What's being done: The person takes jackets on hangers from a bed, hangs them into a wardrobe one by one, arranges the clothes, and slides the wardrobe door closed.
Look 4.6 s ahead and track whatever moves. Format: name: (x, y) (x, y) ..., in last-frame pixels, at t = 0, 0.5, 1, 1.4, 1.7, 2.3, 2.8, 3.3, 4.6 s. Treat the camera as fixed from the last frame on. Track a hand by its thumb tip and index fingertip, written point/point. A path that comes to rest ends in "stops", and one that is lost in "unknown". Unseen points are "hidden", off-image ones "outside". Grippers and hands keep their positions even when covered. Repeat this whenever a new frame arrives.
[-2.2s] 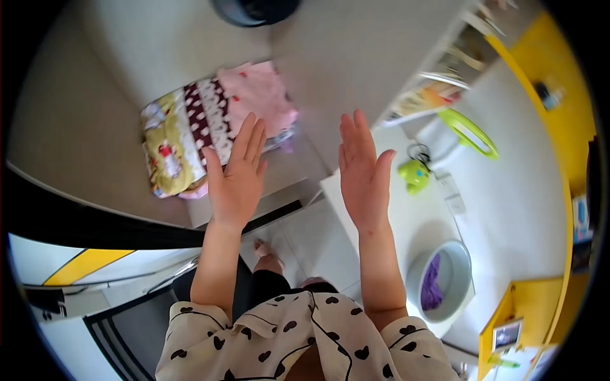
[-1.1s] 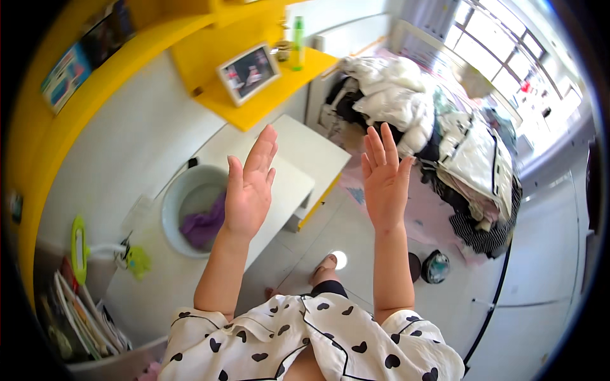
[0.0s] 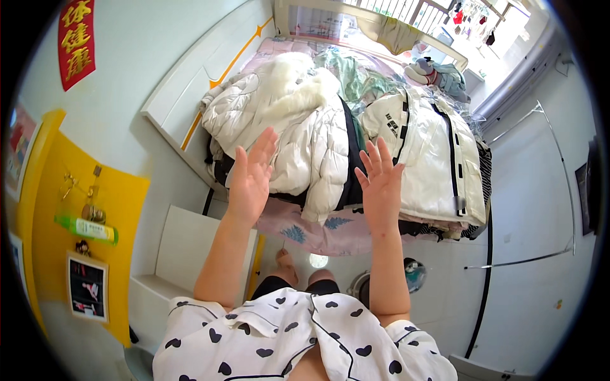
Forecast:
white fur-hooded puffer jacket on a hanger: (286, 124) (286, 124) (286, 124) (274, 129) (273, 118) (292, 90) (284, 78) (309, 139) (219, 362)
left hand: (231, 148)/(266, 129) (252, 75)/(273, 71) (312, 67)/(311, 73) (304, 79)/(304, 83) (312, 76)/(315, 79) (298, 35)/(303, 37) (285, 12)/(283, 10) (407, 47)/(395, 14) outside

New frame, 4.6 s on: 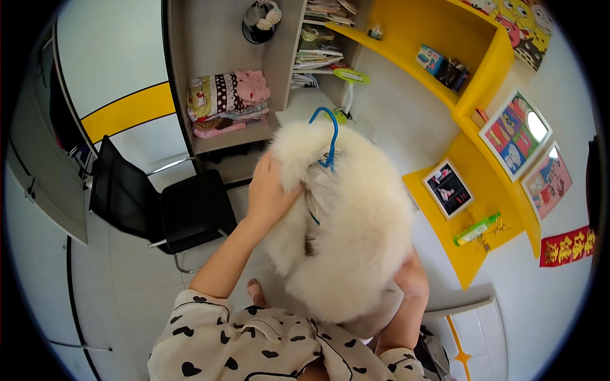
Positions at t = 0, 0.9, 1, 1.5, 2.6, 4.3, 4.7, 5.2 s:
white fur-hooded puffer jacket on a hanger: (343, 229) (251, 93) (251, 82) (241, 59) (188, 29) stops
left hand: (293, 185)/(282, 154) (225, 72)/(211, 60) (224, 64)/(209, 52) (224, 48)/(212, 39) (191, 31)/(184, 24) (178, 23)/(176, 19) (194, 23)/(200, 18) unknown
right hand: (377, 267)/(372, 233) (267, 87)/(260, 76) (265, 75)/(259, 66) (248, 48)/(246, 42) (185, 14)/(185, 10) (205, 5)/(201, 6) (237, 9)/(229, 10) (320, 44)/(322, 45)

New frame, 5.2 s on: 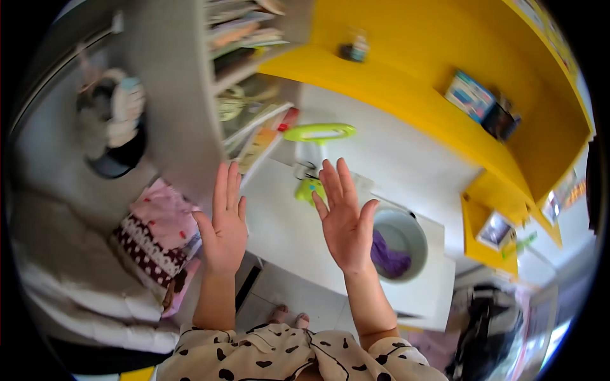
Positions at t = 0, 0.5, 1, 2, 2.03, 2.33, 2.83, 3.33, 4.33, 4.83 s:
black and gray jacket on a hanger: hidden (490, 340) (490, 340) (490, 340) (490, 340) (490, 340) (483, 340) (506, 336) (510, 350) (492, 354)
right hand: (378, 200)/(335, 163) (492, 330)/(493, 301) outside/(499, 370) (515, 366)/(511, 365) (515, 364)/(511, 363) (505, 353)/(505, 354) (499, 350)/(497, 353) (524, 343)/(524, 341) unknown

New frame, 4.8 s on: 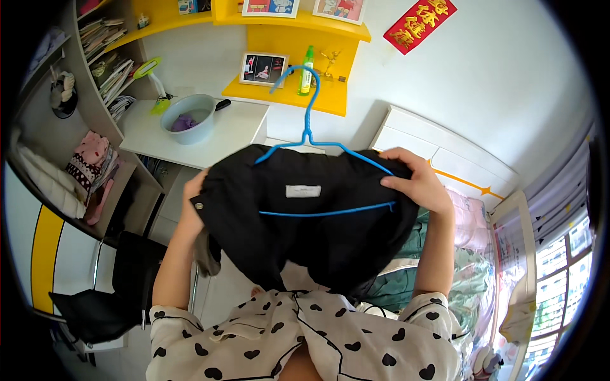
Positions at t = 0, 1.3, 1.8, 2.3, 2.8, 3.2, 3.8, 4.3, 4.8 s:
black and gray jacket on a hanger: (305, 217) (228, 227) (181, 221) (140, 176) (119, 148) (92, 138) (57, 125) (36, 132) (37, 141)
left hand: (218, 184)/(218, 167) (138, 270)/(129, 263) (106, 216)/(92, 196) (88, 195)/(82, 176) (86, 158)/(81, 157) (66, 150)/(63, 151) (38, 131)/(35, 129) (25, 129)/(26, 125) (23, 144)/(23, 141)
right hand: (381, 186)/(377, 154) (330, 212)/(322, 214) (230, 215)/(210, 187) unknown

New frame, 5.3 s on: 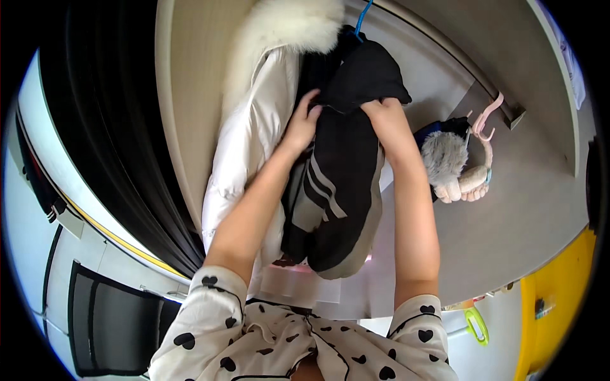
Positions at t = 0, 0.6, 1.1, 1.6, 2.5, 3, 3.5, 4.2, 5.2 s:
white fur-hooded puffer jacket on a hanger: (255, 129) (255, 129) (266, 156) (272, 162) (292, 174) (275, 155) (264, 144) (270, 166) (263, 192)
black and gray jacket on a hanger: (343, 162) (340, 167) (336, 169) (336, 169) (336, 169) (336, 169) (336, 169) (336, 169) (332, 173)
left hand: (323, 110)/(321, 93) (321, 162)/(318, 136) (246, 252)/(221, 230) (225, 274)/(219, 251) (258, 214)/(246, 204) (231, 203)/(237, 196) (255, 225)/(230, 203) (265, 270)/(244, 248) (306, 215)/(304, 197)
right hand: (359, 94)/(362, 82) (333, 147)/(329, 122) (269, 224)/(259, 218) (272, 238)/(264, 229) (309, 258)/(305, 250) (261, 222)/(246, 203) (245, 241)/(232, 222) (320, 282)/(317, 267) (322, 240)/(315, 219)

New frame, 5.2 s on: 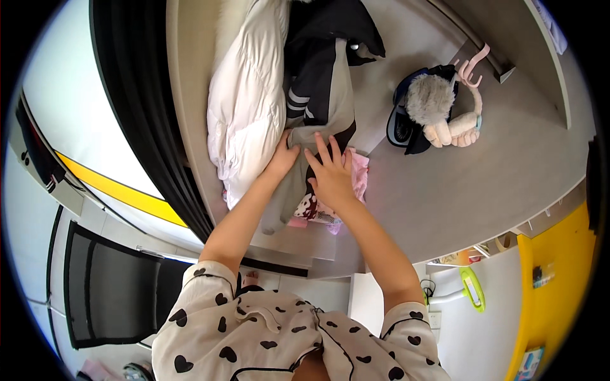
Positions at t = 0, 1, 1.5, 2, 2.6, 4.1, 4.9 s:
black and gray jacket on a hanger: (319, 105) (320, 105) (321, 109) (303, 110) (299, 106) hidden hidden
left hand: (296, 154)/(296, 138) (295, 152)/(290, 144) (293, 196)/(281, 173) (283, 173)/(294, 163) (262, 179)/(250, 170) (451, 336)/(451, 350) unknown
right hand: (312, 176)/(304, 153) (309, 180)/(321, 165) (312, 172)/(332, 158) (273, 195)/(305, 166) (280, 197)/(299, 177) outside unknown

